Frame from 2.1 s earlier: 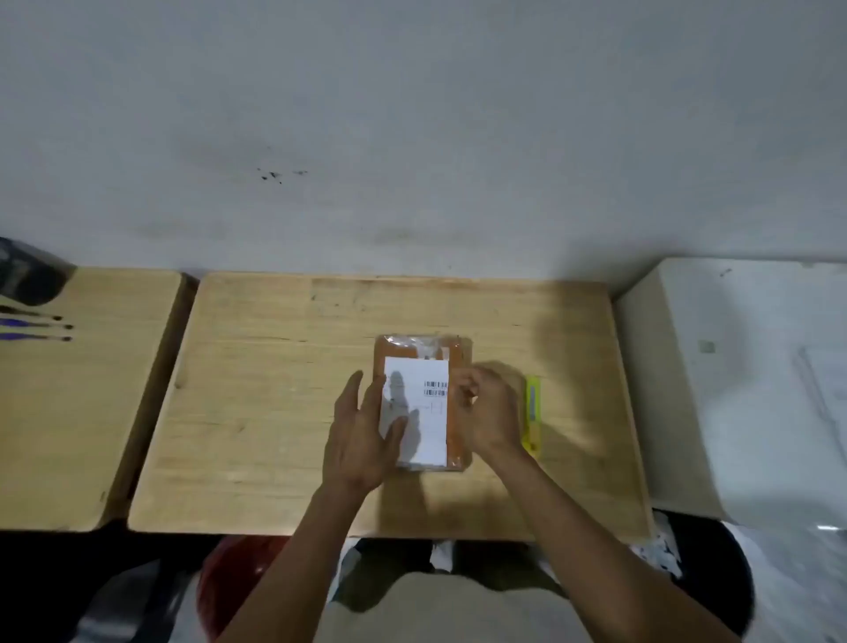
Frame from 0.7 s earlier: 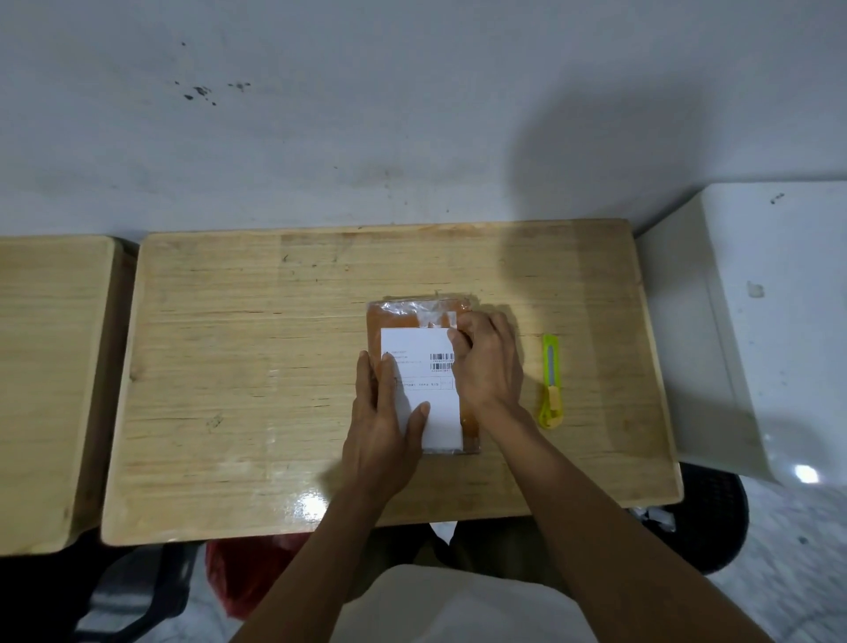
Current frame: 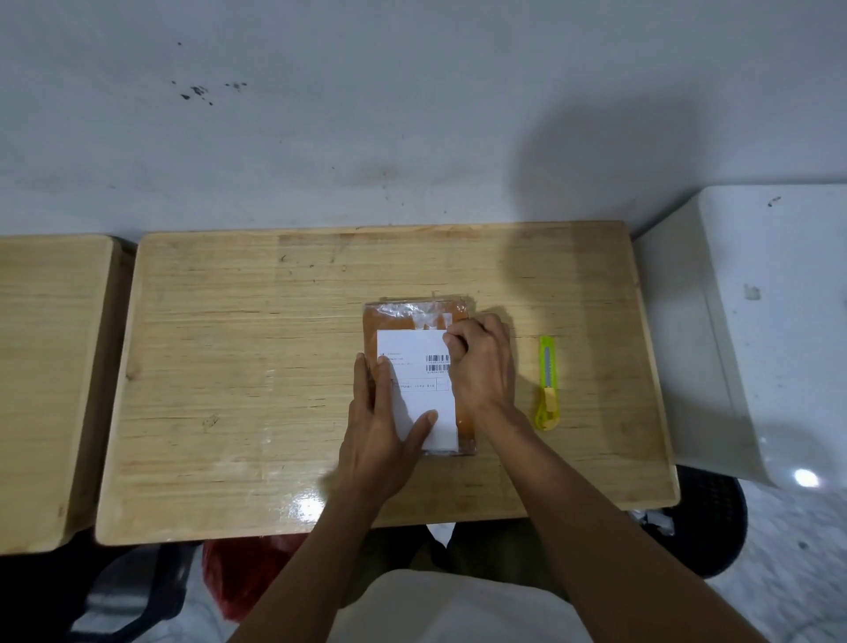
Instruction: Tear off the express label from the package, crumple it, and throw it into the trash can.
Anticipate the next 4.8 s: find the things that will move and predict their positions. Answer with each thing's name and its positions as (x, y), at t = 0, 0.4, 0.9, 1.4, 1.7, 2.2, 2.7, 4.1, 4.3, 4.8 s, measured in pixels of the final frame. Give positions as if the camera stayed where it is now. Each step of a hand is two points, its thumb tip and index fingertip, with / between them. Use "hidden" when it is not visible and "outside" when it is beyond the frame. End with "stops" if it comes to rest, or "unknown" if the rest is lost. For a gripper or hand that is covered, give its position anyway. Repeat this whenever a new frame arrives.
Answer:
left hand: (432, 410)/(376, 353) (433, 408)/(375, 352) (432, 407)/(375, 351) (432, 407)/(374, 351) (430, 406)/(374, 352) (430, 407)/(371, 352) (431, 408)/(375, 355) (468, 443)/(387, 355) (475, 446)/(389, 349) (469, 448)/(371, 364)
right hand: (453, 335)/(451, 332) (469, 339)/(458, 336) (465, 351)/(464, 331) (456, 338)/(458, 333) (470, 354)/(462, 329) (447, 346)/(455, 338) (448, 344)/(458, 338) (450, 360)/(453, 373) (456, 358)/(471, 376) (440, 365)/(448, 378)

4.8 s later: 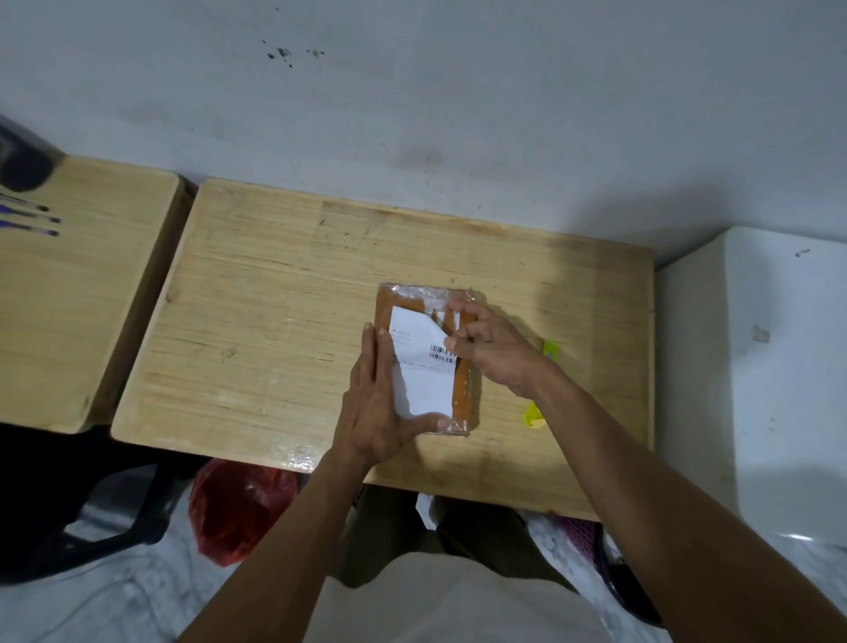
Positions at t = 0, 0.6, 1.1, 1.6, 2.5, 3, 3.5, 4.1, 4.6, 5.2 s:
white paper shipping label: (422, 363) (422, 368) (444, 348) (462, 315) (574, 349) (621, 377) (543, 385) (537, 366) (544, 313) (529, 324)
plastic-wrapped brown cardboard package: (423, 359) (423, 359) (423, 359) (416, 359) (420, 379) stops
left hand: (452, 417)/(380, 326) (443, 429)/(373, 341) (441, 427)/(372, 339) (448, 429)/(371, 339) (529, 348)/(536, 313) (585, 369)/(569, 360) (541, 343)/(534, 350) (499, 293)/(510, 309) (437, 247)/(448, 259) (500, 283)/(515, 276)
right hand: (442, 339)/(447, 352) (460, 350)/(457, 363) (483, 352)/(471, 352) (515, 304)/(506, 314) (626, 342)/(635, 334) (633, 376)/(641, 373) (560, 345)/(546, 348) (572, 308)/(562, 322) (642, 292)/(633, 297) (554, 286)/(589, 233)

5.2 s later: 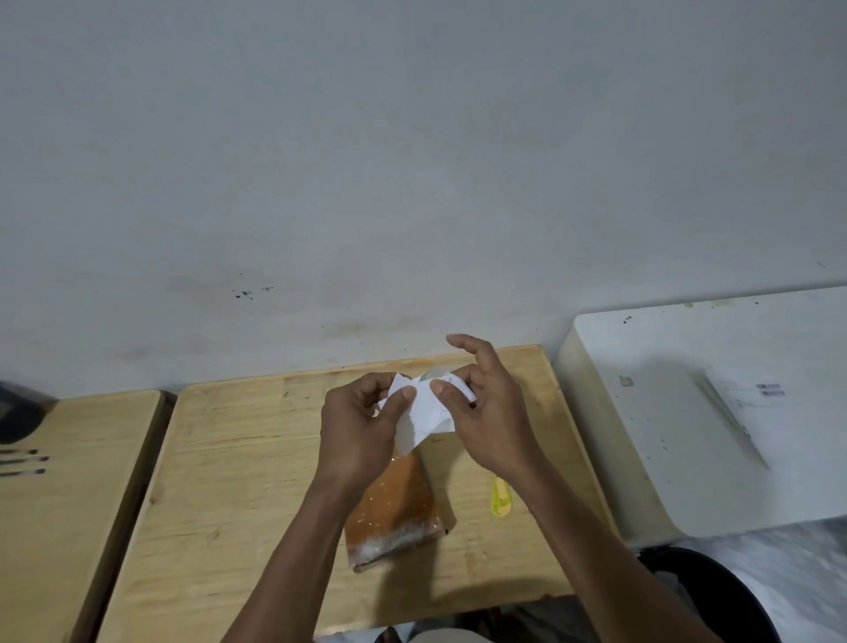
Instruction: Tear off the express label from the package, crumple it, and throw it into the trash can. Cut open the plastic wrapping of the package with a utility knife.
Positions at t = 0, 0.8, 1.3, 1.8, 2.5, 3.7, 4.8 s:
white paper shipping label: (426, 408) (437, 400) (535, 467) outside outside hidden hidden
torn scrap of white label: hidden hidden (433, 437) (644, 575) outside hidden hidden
left hand: (407, 391)/(414, 384) (416, 371)/(420, 379) (425, 404)/(430, 409) (645, 542)/(642, 560) (837, 628)/(812, 611) outside/(809, 626) (382, 624)/(389, 633)
right hand: (437, 383)/(446, 348) (440, 373)/(436, 381) (573, 444)/(561, 456) outside outside outside (545, 589)/(544, 573)

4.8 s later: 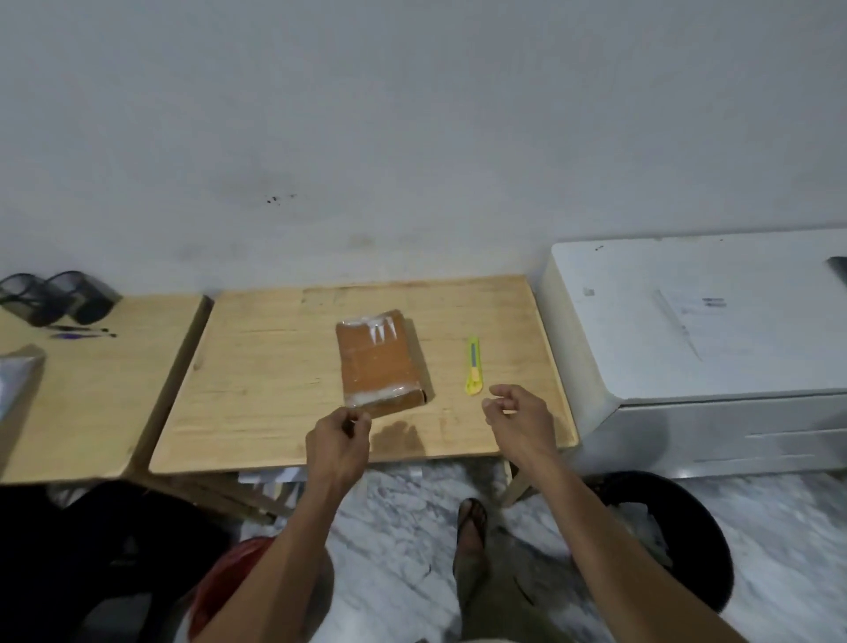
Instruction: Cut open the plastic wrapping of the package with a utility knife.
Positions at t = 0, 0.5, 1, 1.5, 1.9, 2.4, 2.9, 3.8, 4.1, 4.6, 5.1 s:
yellow-green utility knife: (474, 366) (474, 366) (473, 361) (463, 349) (446, 311) (435, 297) (418, 300) (376, 303) (374, 305) (389, 303) (422, 299)
left hand: (363, 414)/(368, 425) (366, 351)/(367, 358) (401, 345)/(371, 330) (408, 347)/(378, 323) (415, 343)/(378, 323) (417, 347)/(377, 327) stops
right hand: (486, 399)/(488, 392) (470, 332)/(471, 331) (470, 350)/(478, 341) (461, 344)/(464, 345) (444, 311)/(441, 308) (436, 298)/(435, 299) (423, 299)/(412, 288) (383, 296)/(366, 293) (387, 298)/(365, 294) (402, 298)/(379, 291) (429, 292)/(411, 290)

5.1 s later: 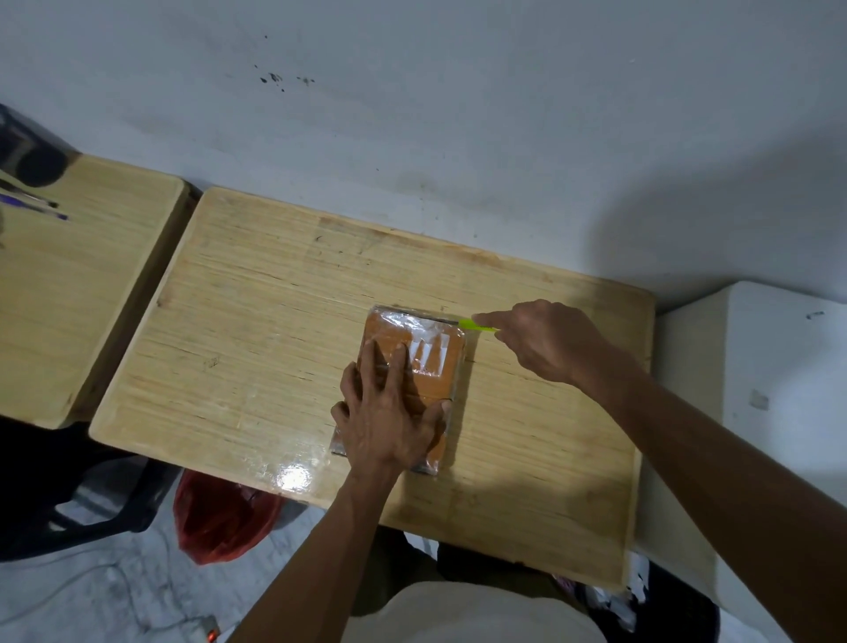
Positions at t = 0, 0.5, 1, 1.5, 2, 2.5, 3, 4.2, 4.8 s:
plastic-wrapped brown cardboard package: (402, 388) (402, 388) (405, 392) (402, 398) (394, 410) (418, 422) stops
yellow-green utility knife: (484, 327) (528, 337) (480, 417) (466, 463) (485, 421) (507, 373) (514, 456) (486, 485) (483, 528)
left hand: (449, 399)/(398, 344) (449, 400)/(402, 345) (425, 371)/(399, 304) (420, 378)/(424, 307) (393, 392)/(379, 325) (404, 425)/(363, 365) (444, 428)/(429, 363) stops
right hand: (500, 325)/(473, 307) (527, 348)/(521, 321) (473, 427)/(471, 424) (443, 458)/(448, 469) (467, 427)/(466, 434) (496, 385)/(495, 390) (502, 470)/(531, 427) (480, 511)/(504, 461) (476, 563)/(503, 502)

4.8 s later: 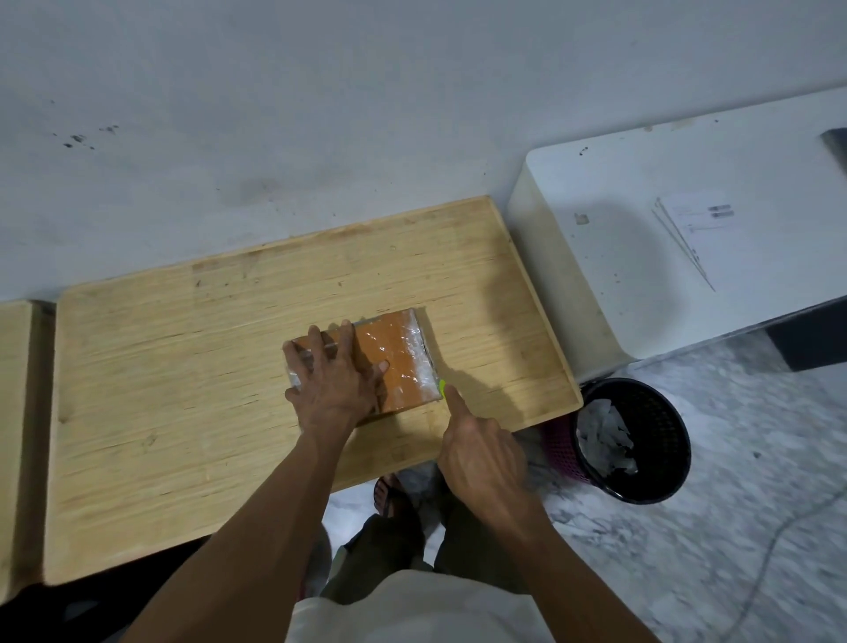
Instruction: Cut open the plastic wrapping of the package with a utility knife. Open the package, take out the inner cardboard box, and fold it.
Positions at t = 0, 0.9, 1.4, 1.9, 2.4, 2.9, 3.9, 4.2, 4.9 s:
yellow-green utility knife: (443, 391) (435, 366) (444, 392) (468, 411) (492, 330) (476, 309) (472, 330) stops
left hand: (384, 361)/(348, 323) (384, 360)/(348, 323) (383, 360)/(347, 319) (383, 366)/(350, 323) (383, 367)/(350, 325) (384, 363)/(346, 319) (353, 384)/(306, 350) (326, 389)/(280, 351) (288, 328)/(270, 315)
right hand: (456, 425)/(452, 372) (444, 397)/(440, 346) (454, 416)/(447, 374) (465, 419)/(471, 383) (495, 327)/(492, 355) (482, 323)/(480, 323) (416, 372)/(419, 344) (418, 375)/(416, 356) (399, 297)/(404, 293)

